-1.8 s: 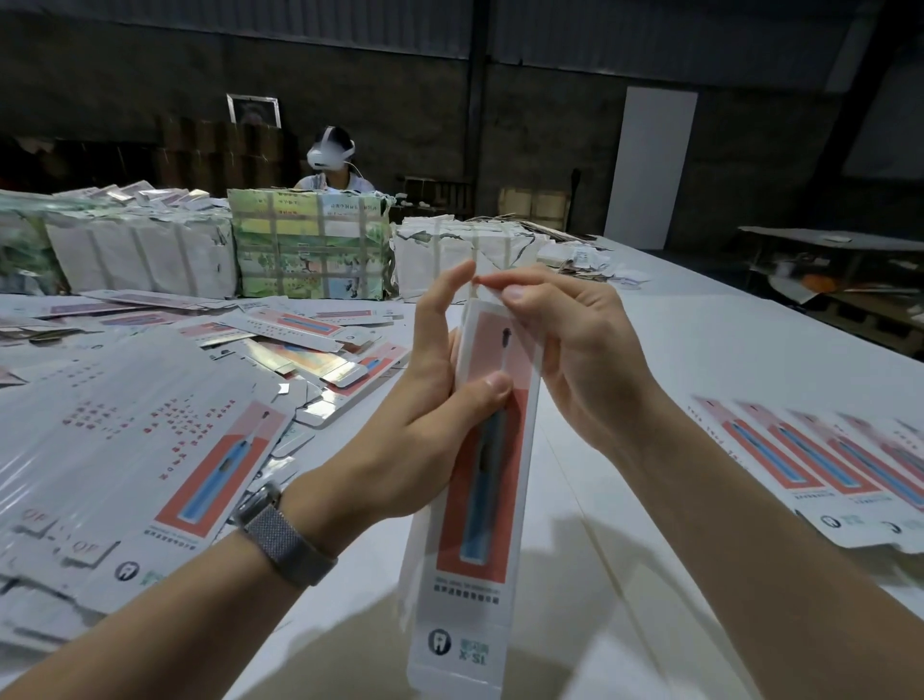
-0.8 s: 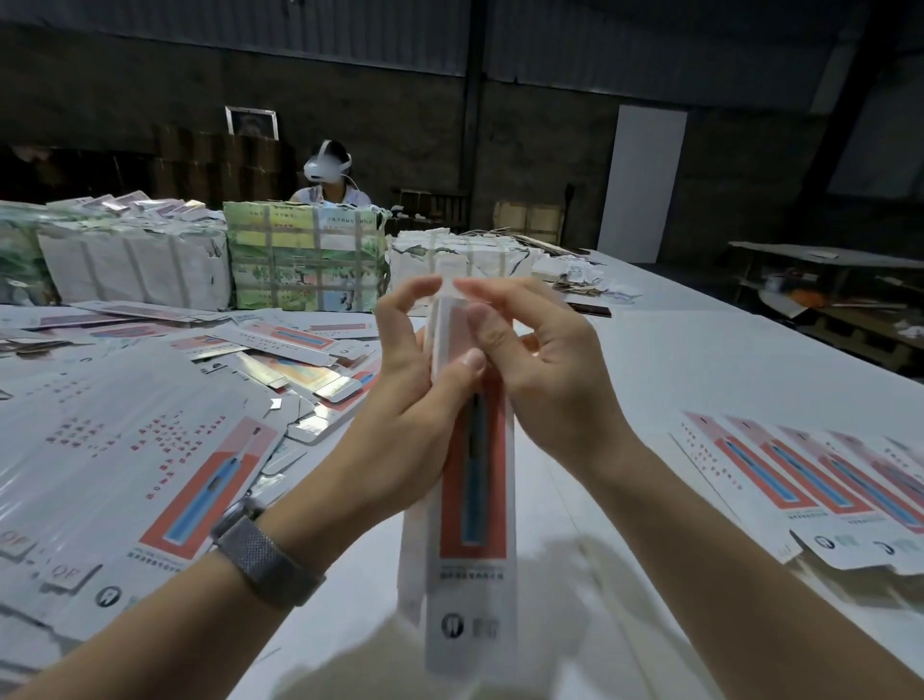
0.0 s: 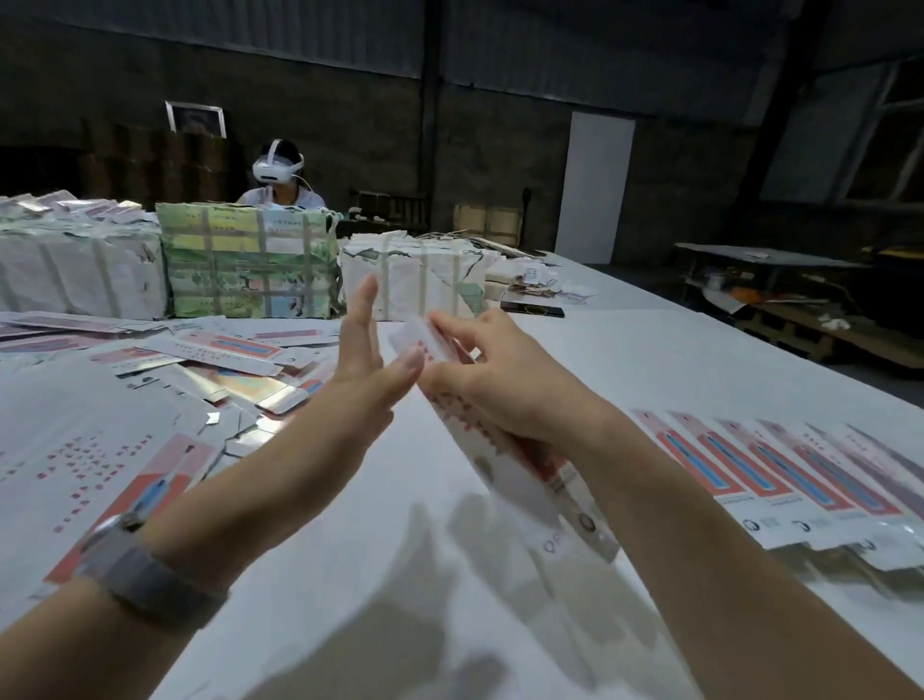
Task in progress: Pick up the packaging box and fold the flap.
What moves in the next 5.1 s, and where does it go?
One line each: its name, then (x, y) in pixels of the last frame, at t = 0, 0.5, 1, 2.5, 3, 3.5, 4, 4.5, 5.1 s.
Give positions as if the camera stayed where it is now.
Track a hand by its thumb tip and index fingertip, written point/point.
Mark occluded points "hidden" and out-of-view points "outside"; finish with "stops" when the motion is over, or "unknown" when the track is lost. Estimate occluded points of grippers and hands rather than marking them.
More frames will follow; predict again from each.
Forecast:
red and white toothbrush box: (508, 447) (723, 468) (680, 476) stops
red and white toothbrush box: (123, 512) (179, 486) (204, 474) (287, 402) (360, 454) (398, 495) (401, 456) (371, 542) (376, 532)
left hand: (418, 359)/(375, 251) (430, 396)/(435, 361) (305, 458)/(315, 416) (290, 375)/(348, 290) (350, 333)/(389, 281) (409, 438)/(334, 328) (418, 384)/(412, 291) (385, 390)/(399, 337) (348, 352)/(457, 418)
right hand: (418, 364)/(414, 335) (627, 425)/(624, 416) (376, 419)/(368, 422) (368, 404)/(359, 409) (400, 325)/(392, 265) (411, 360)/(407, 280) (423, 316)/(442, 317) (374, 332)/(423, 370) (361, 353)/(412, 401)

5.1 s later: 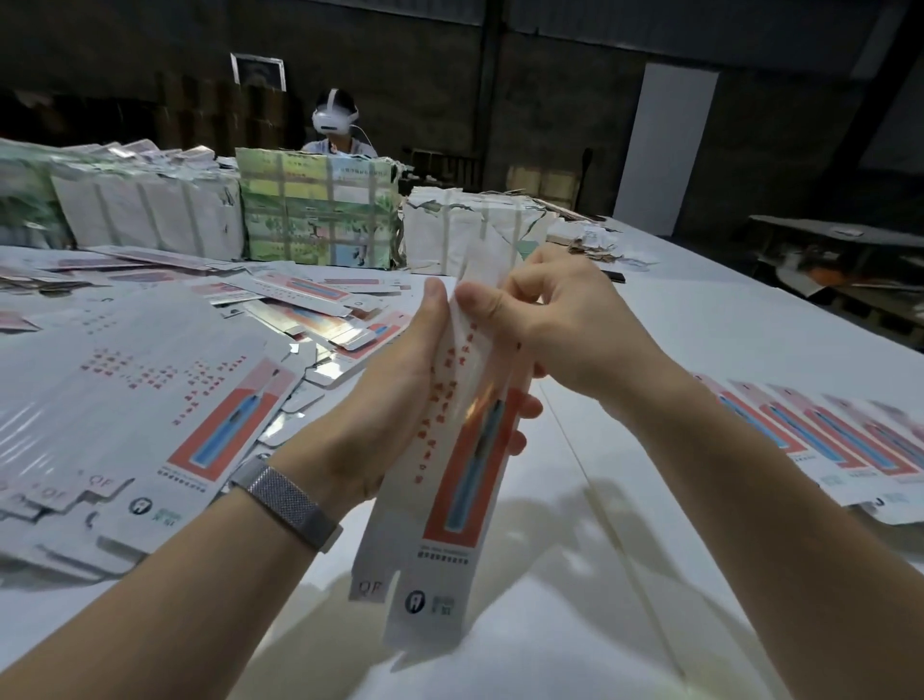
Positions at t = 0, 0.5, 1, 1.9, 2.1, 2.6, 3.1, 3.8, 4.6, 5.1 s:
red and white toothbrush box: (455, 447) (498, 424) (508, 401) (489, 436) (485, 453) (485, 464) (485, 450) (472, 465) (578, 369) (857, 428)
left hand: (439, 278)/(535, 351) (559, 417)/(505, 260) (513, 361)/(457, 238) (473, 334)/(463, 284) (477, 336)/(469, 289) (494, 343)/(463, 260) (500, 349)/(462, 254) (492, 340)/(465, 250) (480, 346)/(462, 270) (438, 389)/(467, 372)
right hand: (450, 280)/(491, 334) (493, 231)/(514, 286) (494, 253)/(512, 200) (503, 291)/(487, 302) (504, 298)/(497, 284) (494, 283)/(470, 286) (493, 272)/(458, 267) (500, 293)/(460, 281) (503, 320)/(510, 237) (726, 368)/(740, 349)

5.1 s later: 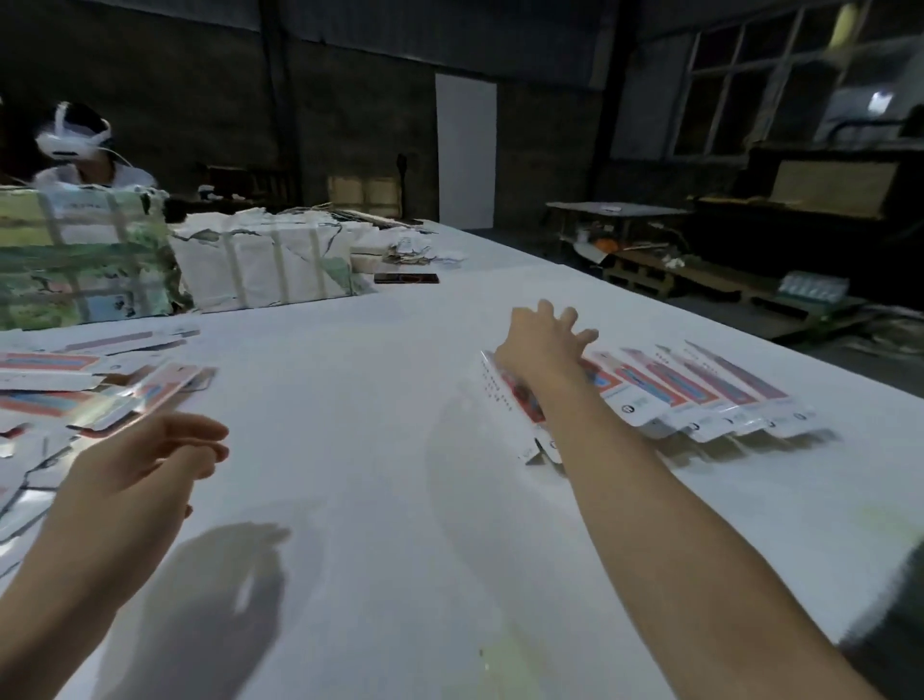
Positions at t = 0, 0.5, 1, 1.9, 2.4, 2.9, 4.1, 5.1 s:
red and white toothbrush box: (592, 378) (406, 435) stops
left hand: (199, 455)/(230, 427) (1, 557)/outside outside (85, 389)/(130, 365) (146, 409)/(202, 398) (92, 357)/(230, 430) (143, 394)/(202, 426) (165, 394)/(101, 308)
right hand: (505, 350)/(515, 330) (183, 444)/(152, 441) (187, 476)/(158, 477) (106, 427)/(84, 345) (124, 339)/(92, 236) (75, 356)/(116, 305) (136, 293)/(175, 344) (161, 326)/(140, 325)

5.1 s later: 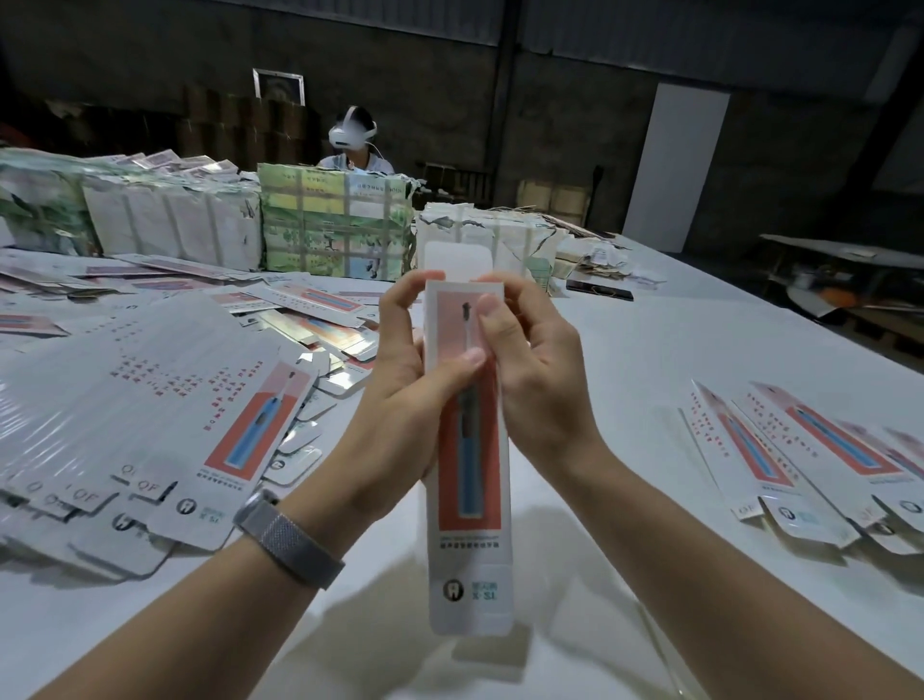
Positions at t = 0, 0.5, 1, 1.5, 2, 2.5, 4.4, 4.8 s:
red and white toothbrush box: (469, 440) (476, 480) (474, 493) (466, 494) (454, 489) (453, 498) (882, 436) (882, 436)
red and white toothbrush box: (238, 437) (238, 437) (238, 437) (238, 437) (238, 437) (238, 437) (270, 410) (219, 437)
left hand: (476, 348)/(446, 270) (486, 355)/(448, 271) (493, 366)/(453, 269) (499, 383)/(458, 264) (494, 375)/(453, 260) (493, 370)/(443, 252) (347, 429)/(337, 401) (289, 420)/(300, 396)
right hand: (486, 293)/(465, 289) (500, 323)/(499, 269) (496, 322)/(449, 305) (508, 312)/(460, 297) (502, 304)/(456, 293) (496, 317)/(453, 289) (579, 340)/(562, 327) (407, 427)/(386, 423)

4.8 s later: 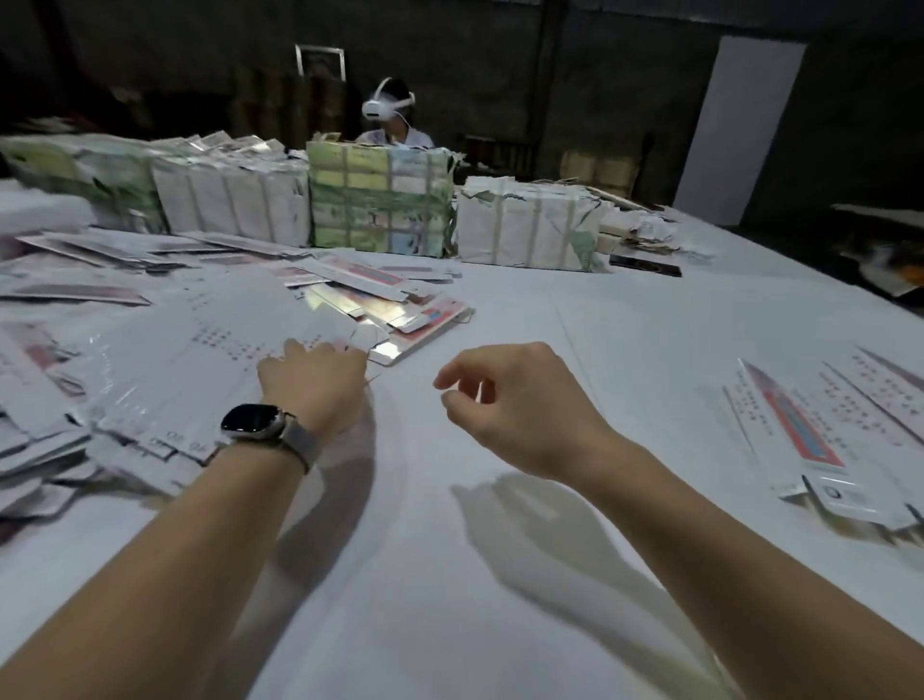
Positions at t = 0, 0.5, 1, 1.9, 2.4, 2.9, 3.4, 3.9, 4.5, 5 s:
red and white toothbrush box: (282, 397) (326, 368) (481, 344) (516, 374) (546, 378) (539, 392) (537, 417) (540, 433) (542, 437) (535, 437)
left hand: (342, 384)/(352, 363) (348, 357)/(355, 316) (481, 336)/(512, 267) (537, 298)/(563, 333) (585, 399)/(541, 274) (525, 298)/(493, 209) (532, 317)/(520, 241) (543, 329)/(512, 218) (566, 348)/(526, 219) (548, 344)/(527, 222)
right hand: (452, 391)/(432, 386) (450, 394)/(430, 389) (515, 289)/(520, 254) (551, 258)/(542, 285) (558, 244)/(595, 296) (543, 237)/(547, 209) (552, 259)/(537, 269) (568, 254)/(539, 267) (552, 270)/(524, 258) (569, 256)/(524, 251)

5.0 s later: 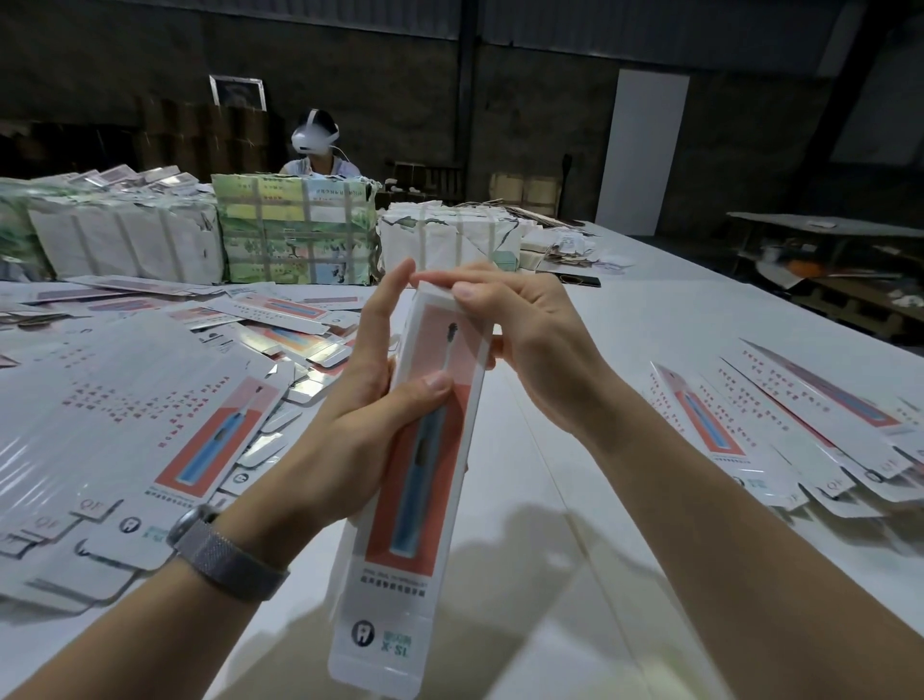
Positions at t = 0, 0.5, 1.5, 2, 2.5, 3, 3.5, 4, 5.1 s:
red and white toothbrush box: (414, 483) (424, 488) (635, 370) outside (760, 394) stops
red and white toothbrush box: (195, 456) (195, 456) (195, 456) (195, 456) (195, 456) (198, 455) (220, 466) (266, 377) (393, 400)
left hand: (445, 375)/(410, 253) (444, 373)/(414, 249) (441, 382)/(383, 254) unknown
right hand: (460, 284)/(415, 282) (455, 300)/(424, 285) (464, 310)/(493, 225) (828, 337)/(831, 327) (596, 290)/(578, 279) (320, 386)/(308, 389) (351, 396)/(332, 398) (367, 367)/(354, 352) (397, 290)/(431, 293)

